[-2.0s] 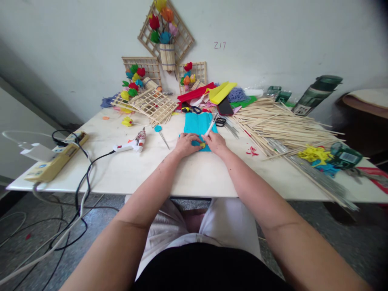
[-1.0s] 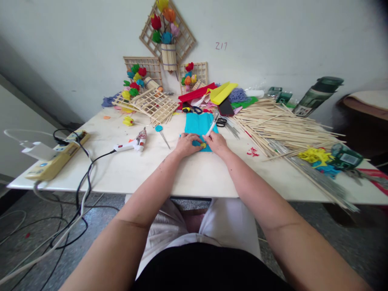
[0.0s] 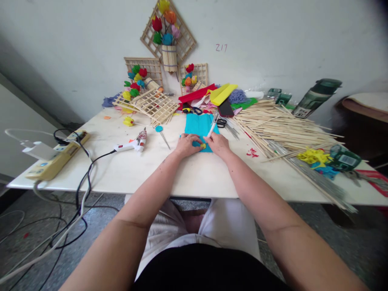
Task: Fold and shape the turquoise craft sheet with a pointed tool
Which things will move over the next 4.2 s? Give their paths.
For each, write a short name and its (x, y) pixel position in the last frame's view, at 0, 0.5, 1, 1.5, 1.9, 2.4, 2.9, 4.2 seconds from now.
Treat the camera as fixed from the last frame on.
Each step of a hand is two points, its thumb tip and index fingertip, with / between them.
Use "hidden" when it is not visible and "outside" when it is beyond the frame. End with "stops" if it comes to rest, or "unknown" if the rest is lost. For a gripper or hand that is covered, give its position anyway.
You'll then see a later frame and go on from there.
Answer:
right hand: (205, 137)/(207, 138) (205, 137)/(208, 138) (204, 138)/(207, 141) (203, 139)/(206, 142) (202, 141)/(205, 143) (203, 142)/(205, 143) (203, 140)/(204, 141) (202, 144)/(203, 144)

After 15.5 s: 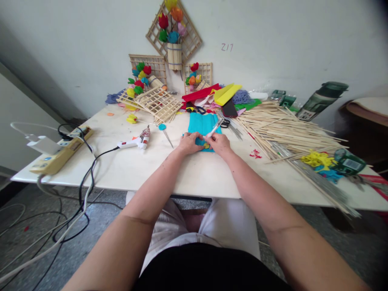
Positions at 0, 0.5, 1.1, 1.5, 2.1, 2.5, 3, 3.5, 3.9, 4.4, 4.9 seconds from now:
white pen-like pointed tool: (214, 130) (215, 130) (215, 130) (214, 130) (214, 129) (215, 129) (227, 124) (229, 121) (221, 123) (208, 125) (198, 119)
small round yellow piece: (206, 145) (206, 146) (206, 146) (206, 146) (206, 145) (206, 145) (205, 145) (205, 142) (184, 128) (192, 125) (193, 126)
left hand: (204, 147)/(201, 140) (204, 147)/(202, 141) (206, 147)/(204, 144) (206, 147)/(204, 144) (206, 147)/(204, 144) (206, 147)/(204, 144) (205, 146)/(204, 141) (206, 142)/(202, 142) (187, 128)/(185, 133) (194, 124)/(191, 129) (194, 126)/(191, 128)
right hand: (204, 136)/(206, 139) (205, 136)/(206, 138) (204, 136)/(206, 139) (204, 136)/(206, 139) (204, 136)/(206, 139) (205, 135)/(207, 139) (211, 129)/(211, 132) (217, 125)/(216, 133) (213, 128)/(217, 138) (204, 133)/(212, 136) (196, 124)/(202, 125)

